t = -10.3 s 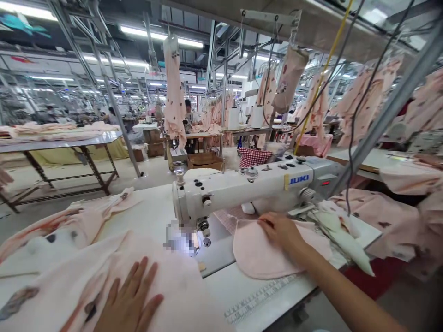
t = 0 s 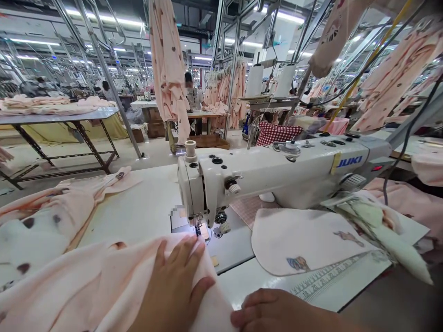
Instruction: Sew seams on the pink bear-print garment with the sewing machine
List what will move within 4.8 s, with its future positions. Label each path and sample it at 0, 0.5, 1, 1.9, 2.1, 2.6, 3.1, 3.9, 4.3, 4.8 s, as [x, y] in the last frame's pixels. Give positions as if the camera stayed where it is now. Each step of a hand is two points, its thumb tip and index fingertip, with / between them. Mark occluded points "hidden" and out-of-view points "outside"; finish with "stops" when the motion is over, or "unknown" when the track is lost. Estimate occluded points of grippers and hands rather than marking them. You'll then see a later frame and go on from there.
pink bear-print garment: [104, 281] [105, 278] [113, 268] [100, 291] [93, 306] [76, 320] [90, 314] [99, 290] [108, 270] [112, 261]
left hand: [205, 273]/[205, 246] [202, 269]/[204, 243] [200, 258]/[206, 243] [200, 298]/[210, 269] [198, 299]/[208, 268] [201, 307]/[210, 273] outside/[223, 296] [227, 327]/[220, 292] [214, 308]/[216, 272] [207, 291]/[214, 260]

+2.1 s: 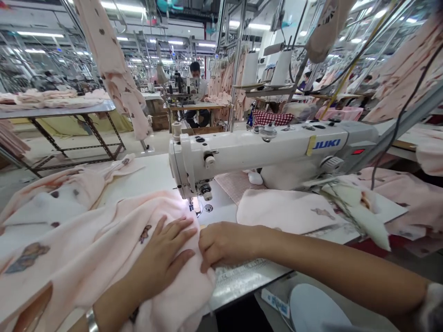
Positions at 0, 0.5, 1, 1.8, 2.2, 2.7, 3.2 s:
pink bear-print garment: [107, 244] [97, 249] [106, 246] [111, 235] [117, 224] [120, 219] [125, 212]
left hand: [187, 251]/[197, 231] [189, 254]/[198, 233] [198, 278]/[205, 247] [208, 268]/[205, 247] [199, 257]/[203, 233] [195, 246]/[202, 225] [194, 233]/[200, 228]
right hand: [206, 268]/[203, 273] [210, 279]/[209, 271] [217, 286]/[214, 284] [224, 297]/[216, 289] [214, 277]/[207, 272] [209, 262]/[204, 256] [204, 246]/[201, 242]

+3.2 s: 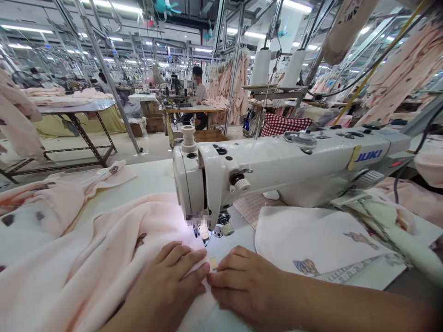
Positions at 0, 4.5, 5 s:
pink bear-print garment: [104, 254] [80, 308] outside
left hand: [204, 279]/[211, 269] [175, 244]/[180, 252] [104, 286]/[121, 276]
right hand: [220, 301]/[214, 292] outside [240, 327]/[236, 297]

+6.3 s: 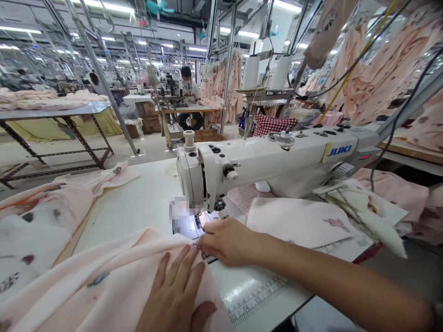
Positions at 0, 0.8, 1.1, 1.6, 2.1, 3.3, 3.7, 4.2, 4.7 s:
pink bear-print garment: [111, 281] [129, 260] [133, 256] [130, 244] [125, 225] [118, 243] [126, 228] [132, 225] [132, 229]
left hand: [209, 300]/[204, 269] [202, 263]/[208, 258] [194, 254]/[206, 249] [191, 230]/[194, 227] unknown
right hand: [208, 250]/[202, 246] [216, 258]/[214, 254] [212, 277]/[213, 268] [207, 258]/[204, 248] [214, 236]/[208, 231] [201, 266]/[204, 264] [206, 240]/[200, 241] [210, 225]/[208, 234] [210, 235]/[215, 233]

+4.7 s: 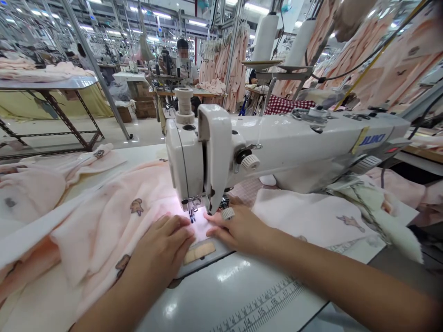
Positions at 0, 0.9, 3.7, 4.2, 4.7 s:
pink bear-print garment: [107, 226] [89, 264] outside stops
rounded pink fabric pocket piece: hidden hidden outside [152, 308] [148, 305]
left hand: [192, 235]/[196, 237] [174, 270]/[179, 263] outside/[188, 297] [177, 284]/[173, 247] [211, 303]/[204, 254]
right hand: [206, 232]/[212, 229] [204, 270]/[200, 256] outside unknown

